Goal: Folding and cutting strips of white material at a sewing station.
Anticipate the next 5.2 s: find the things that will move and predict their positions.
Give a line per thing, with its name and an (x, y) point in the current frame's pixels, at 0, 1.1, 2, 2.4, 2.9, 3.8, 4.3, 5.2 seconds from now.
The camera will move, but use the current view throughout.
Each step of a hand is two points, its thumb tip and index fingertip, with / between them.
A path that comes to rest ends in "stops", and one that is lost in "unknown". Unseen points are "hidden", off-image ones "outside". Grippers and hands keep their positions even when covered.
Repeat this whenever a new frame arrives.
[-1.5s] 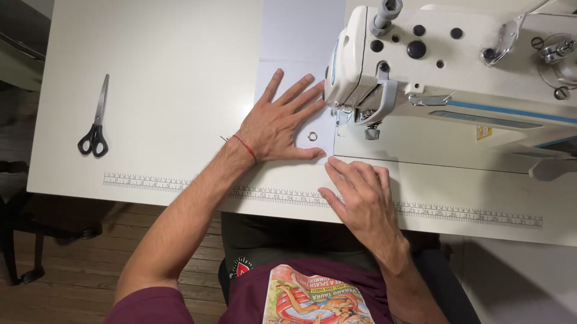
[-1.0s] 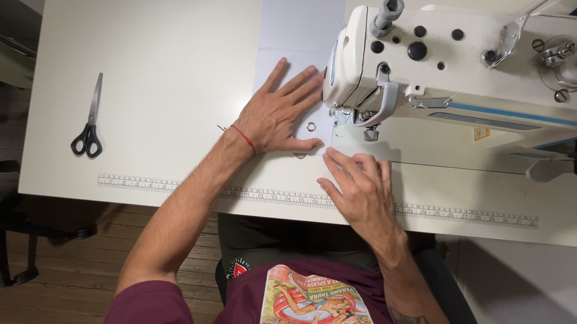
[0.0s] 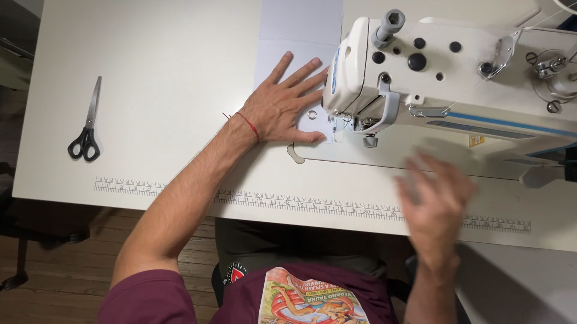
black-handled scissors: (87, 130) (87, 130) (87, 130) (87, 130) (111, 134) (228, 193) (304, 194) (327, 185)
long white strip with eyelet pocket: (296, 52) (296, 46) (296, 42) (293, 28) (298, 21) (284, 17) (174, 80) (166, 151)
left hand: (324, 138)/(335, 89) (324, 123)/(336, 66) (326, 121)/(341, 62) (329, 112)/(341, 58) (335, 105)/(342, 56) (320, 101)/(328, 57) (270, 155)/(241, 97) (252, 150)/(221, 117)
right hand: (395, 176)/(406, 163) (477, 185)/(532, 174) (480, 187)/(527, 175) (240, 209)/(238, 191) (140, 159)/(137, 154) (239, 201)/(223, 184) (311, 209)/(291, 215) (325, 204)/(315, 201)

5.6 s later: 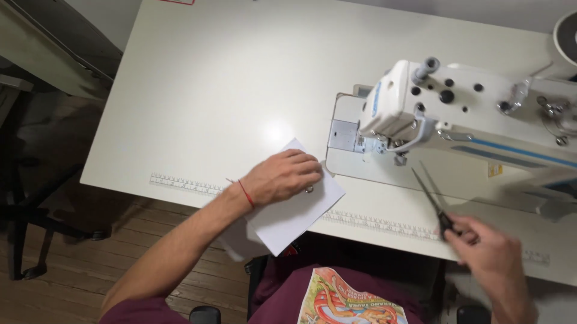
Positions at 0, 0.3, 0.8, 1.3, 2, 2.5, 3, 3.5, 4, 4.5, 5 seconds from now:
black-handled scissors: (441, 214) (456, 193) (454, 179) stops
long white strip with eyelet pocket: (281, 209) (308, 207) (318, 198) (316, 193) (315, 191) (315, 192) (315, 192) (315, 191) (313, 192) (315, 189) (318, 186)
left hand: (313, 183)/(318, 177) (323, 223)/(339, 170) (345, 218)/(354, 165) (343, 210)/(353, 159) (342, 210)/(352, 158) (343, 209)/(354, 156) (342, 210)/(353, 156) (342, 210)/(352, 157) (340, 210)/(352, 155) (343, 205)/(352, 146) (343, 203)/(348, 166)
right hand: (444, 239)/(448, 219) (462, 213)/(477, 206) (352, 234)/(357, 217) (343, 234)/(344, 219) (365, 218)/(366, 198) (402, 157)/(402, 155) (490, 212)/(530, 205) (498, 218)/(506, 211) (427, 223)/(441, 216) (339, 241)/(340, 227) (338, 234)/(341, 218)

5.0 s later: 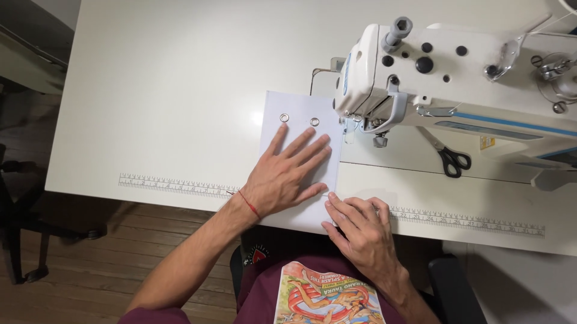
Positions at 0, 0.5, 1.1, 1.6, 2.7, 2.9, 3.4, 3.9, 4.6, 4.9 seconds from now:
long white strip with eyelet pocket: (300, 171) (301, 168) (302, 160) (302, 153) (301, 137) (301, 133) (302, 126) stops
left hand: (327, 187)/(331, 147) (329, 183)/(334, 136) (332, 170)/(337, 123) (334, 156)/(342, 113) (333, 133)/(344, 92) (333, 128)/(331, 98) (335, 117)/(347, 75) (336, 118)/(350, 74) (335, 116)/(349, 73) (334, 113)/(350, 68)
right hand: (324, 220)/(326, 204) (328, 211)/(331, 194) (328, 204)/(334, 181) (326, 193)/(336, 169) (481, 187)/(517, 175) (482, 187)/(530, 174) (484, 187)/(536, 175) (494, 190)/(536, 179) (497, 195)/(549, 184) (499, 197)/(534, 184)

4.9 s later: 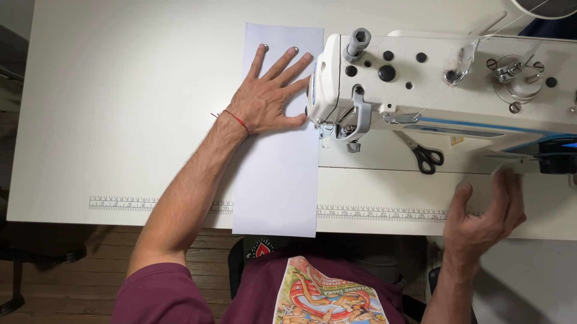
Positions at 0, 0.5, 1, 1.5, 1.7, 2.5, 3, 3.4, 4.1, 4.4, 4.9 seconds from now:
black-handled scissors: (419, 150) (419, 150) (414, 153) (408, 167) (356, 210) (263, 157) (235, 192) (178, 195) (241, 190) (333, 180) hidden
long white strip with eyelet pocket: (279, 130) (278, 127) (276, 128) (244, 125) (211, 141) (224, 142) (229, 146) (229, 146) (229, 146) (226, 145) (206, 187)
left hand: (308, 116)/(320, 71) (310, 118)/(315, 71) (271, 103)/(237, 57) (226, 108)/(199, 75) (182, 123)/(146, 99) (172, 123)/(142, 102) (171, 168)/(159, 147) (155, 163)/(140, 152) (74, 152)/(63, 146) (203, 169)/(153, 143) (165, 253)/(151, 215)
right hand: (470, 187)/(499, 173) (468, 182)/(488, 171) (421, 168)/(425, 155) (416, 188)/(421, 170) (346, 230)/(347, 229) (262, 158)/(262, 179) (241, 191)/(242, 213) (181, 195)/(197, 221) (246, 216)/(246, 207) (336, 200)/(346, 182) (270, 242)/(269, 225)

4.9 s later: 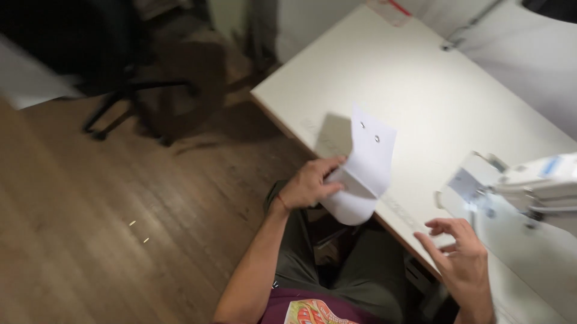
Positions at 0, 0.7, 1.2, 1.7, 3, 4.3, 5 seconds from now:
long white strip with eyelet pocket: (362, 173) outside outside outside outside outside outside
left hand: (340, 187)/(346, 158) outside outside outside outside outside outside
right hand: (417, 237)/(426, 226) outside/(176, 290) outside outside outside outside outside

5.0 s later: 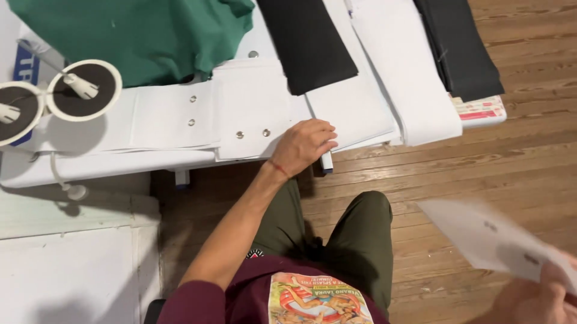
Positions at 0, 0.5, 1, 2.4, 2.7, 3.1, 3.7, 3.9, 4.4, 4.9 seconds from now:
short white piece with two eyelets: (500, 241) (502, 315) outside outside outside outside outside outside stops
plain long white strip: (352, 112) (353, 109) (403, 83) outside outside outside stops
left hand: (336, 146)/(335, 136) (341, 140)/(341, 134) (397, 89)/(397, 87) outside outside outside outside outside outside outside
right hand: (549, 266)/(558, 259) outside outside outside outside outside outside outside outside outside

